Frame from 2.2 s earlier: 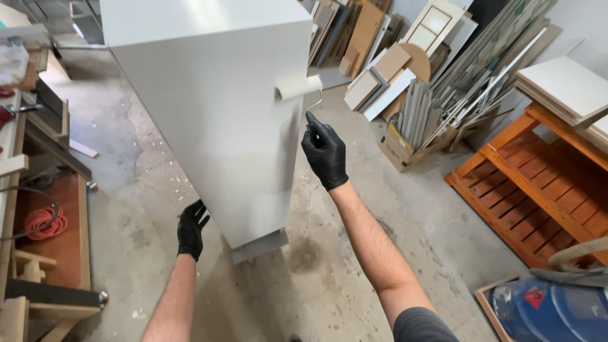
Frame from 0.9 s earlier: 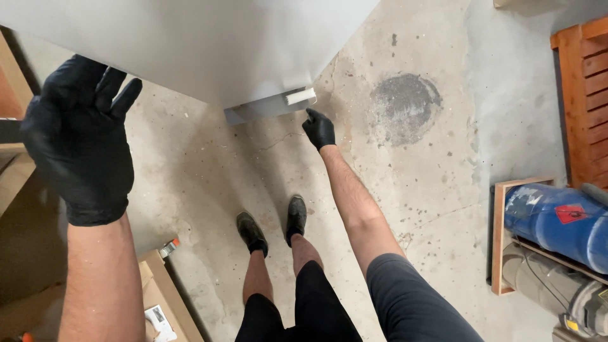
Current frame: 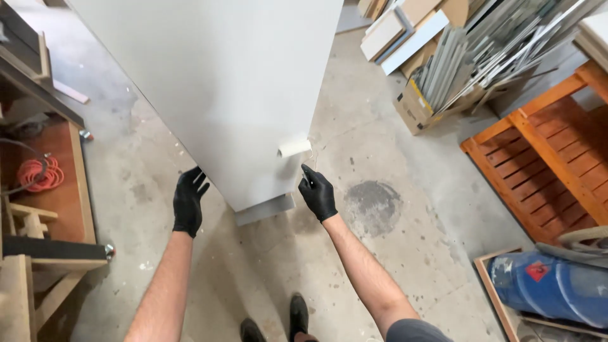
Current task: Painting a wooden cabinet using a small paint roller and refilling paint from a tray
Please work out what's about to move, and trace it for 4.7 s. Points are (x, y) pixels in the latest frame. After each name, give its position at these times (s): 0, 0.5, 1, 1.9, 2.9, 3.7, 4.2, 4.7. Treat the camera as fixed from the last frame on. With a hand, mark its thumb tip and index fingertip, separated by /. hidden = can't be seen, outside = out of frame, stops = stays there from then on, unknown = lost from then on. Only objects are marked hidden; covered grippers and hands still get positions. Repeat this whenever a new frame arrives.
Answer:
small white paint roller: (295, 148) (325, 14) outside (279, 177) (270, 189) (272, 54) outside (253, 93)
left hand: (178, 179)/(193, 170) (183, 174)/(200, 167) (187, 174)/(202, 167) (180, 186)/(196, 170) (181, 179)/(194, 167) (195, 168)/(207, 161) (195, 167)/(206, 159) (194, 176)/(206, 165)
right hand: (305, 181)/(303, 165) (334, 81)/(337, 53) (328, 33)/outside (286, 203)/(286, 189) (274, 212)/(276, 201) (287, 113)/(286, 89) (280, 35)/outside (266, 144)/(265, 122)

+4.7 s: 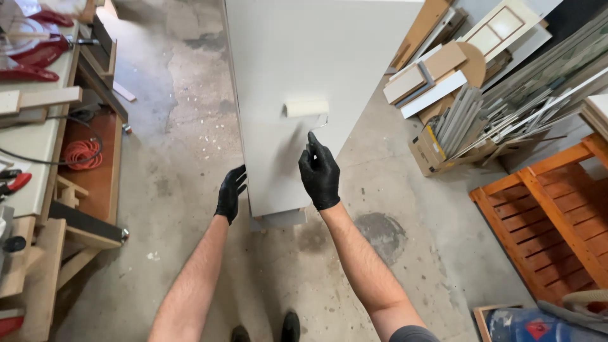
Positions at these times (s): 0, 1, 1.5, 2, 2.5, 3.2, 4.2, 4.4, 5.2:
small white paint roller: (307, 108) (279, 211) (273, 203) (282, 159) (307, 41) (288, 54) (264, 211) (258, 217) (257, 173)
left hand: (231, 172)/(242, 165) (235, 171)/(243, 160) (230, 167)/(241, 161) (232, 166)/(244, 162) (234, 165)/(245, 159) (235, 169)/(247, 162) (232, 170)/(242, 161) (231, 170)/(242, 161) (180, 197)/(201, 185)
right hand: (308, 151)/(313, 132) (281, 231)/(282, 221) (274, 226)/(277, 214) (284, 193)/(289, 175) (310, 97)/(315, 74) (292, 113)/(296, 89) (266, 232)/(268, 221) (260, 234)/(261, 226) (258, 202)/(262, 188)

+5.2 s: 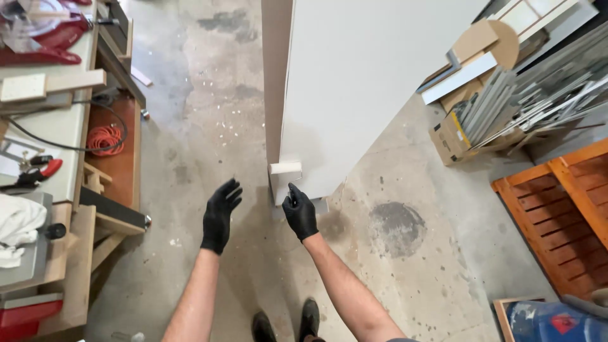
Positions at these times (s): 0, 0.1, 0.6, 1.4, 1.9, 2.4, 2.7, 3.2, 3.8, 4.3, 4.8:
small white paint roller: (286, 168) (290, 157) (323, 62) (205, 284) outside outside outside outside outside outside outside
left hand: (212, 194)/(231, 180) (211, 209)/(231, 196) (240, 241)/(256, 226) outside outside outside outside outside outside outside outside
right hand: (288, 198)/(291, 183) (291, 189)/(295, 174) (325, 118)/(325, 95) (248, 289)/(239, 280) outside outside outside outside outside outside outside

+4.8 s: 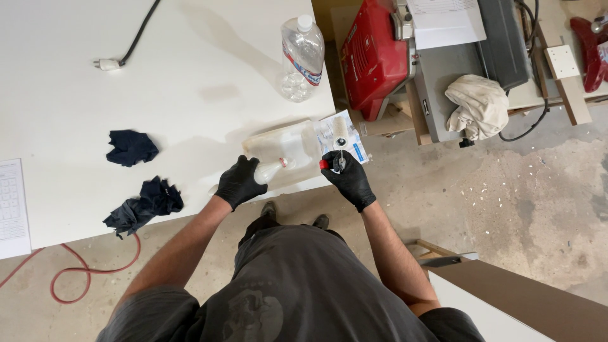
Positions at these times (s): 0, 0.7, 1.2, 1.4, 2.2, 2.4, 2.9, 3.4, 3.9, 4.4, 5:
small white paint roller: (340, 134) (338, 130) (306, 126) (293, 127) (299, 128) (315, 122) (294, 145) (294, 145) (293, 150) (291, 148) (289, 154)
small plastic bottle of milky liquid: (266, 172) (269, 166) (279, 165) (280, 164) (275, 160) (273, 141) (254, 96) (251, 102) stops
red bottle cap: (323, 164) (319, 162) (297, 157) (297, 159) (289, 150) (286, 123) (252, 83) stops
left hand: (271, 188)/(257, 166) (276, 181)/(267, 153) (284, 179)/(278, 151) (286, 178)/(281, 149) (280, 178)/(294, 144) (281, 165)/(289, 126) (267, 110)/(254, 81) (257, 123)/(241, 102) (254, 158)/(247, 150) (251, 158)/(245, 151) (249, 156)/(241, 150)
right hand: (321, 169)/(332, 164) (315, 165)/(324, 155) (298, 161)/(304, 148) (298, 151)/(313, 152) (299, 151)/(313, 141) (307, 125)/(317, 117) (304, 168)/(302, 155) (305, 163)/(301, 155) (295, 173)/(296, 168) (300, 168)/(300, 158) (298, 176)/(297, 166)

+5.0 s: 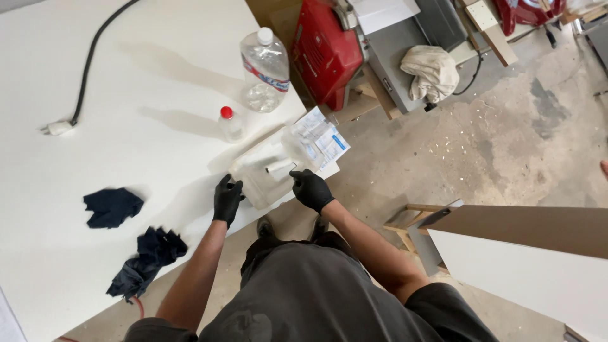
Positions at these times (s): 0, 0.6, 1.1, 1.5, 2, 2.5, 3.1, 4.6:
small white paint roller: (279, 166) outside outside outside outside outside outside outside
left hand: (242, 180)/(231, 176) (455, 165)/(459, 158) outside outside outside outside outside outside
right hand: (294, 184)/(290, 175) outside outside outside outside outside outside outside

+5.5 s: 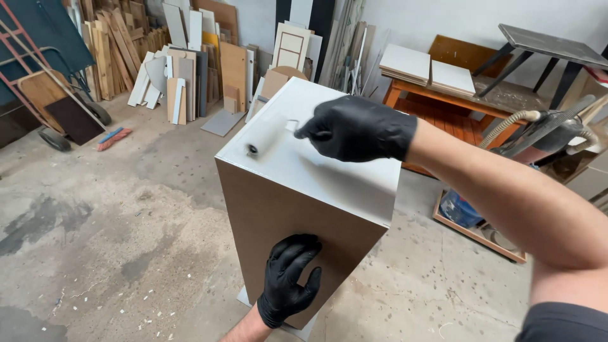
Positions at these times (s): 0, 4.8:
small white paint roller: (265, 137) (350, 90)
right hand: (316, 139)/(295, 138) (380, 99)/(381, 97)

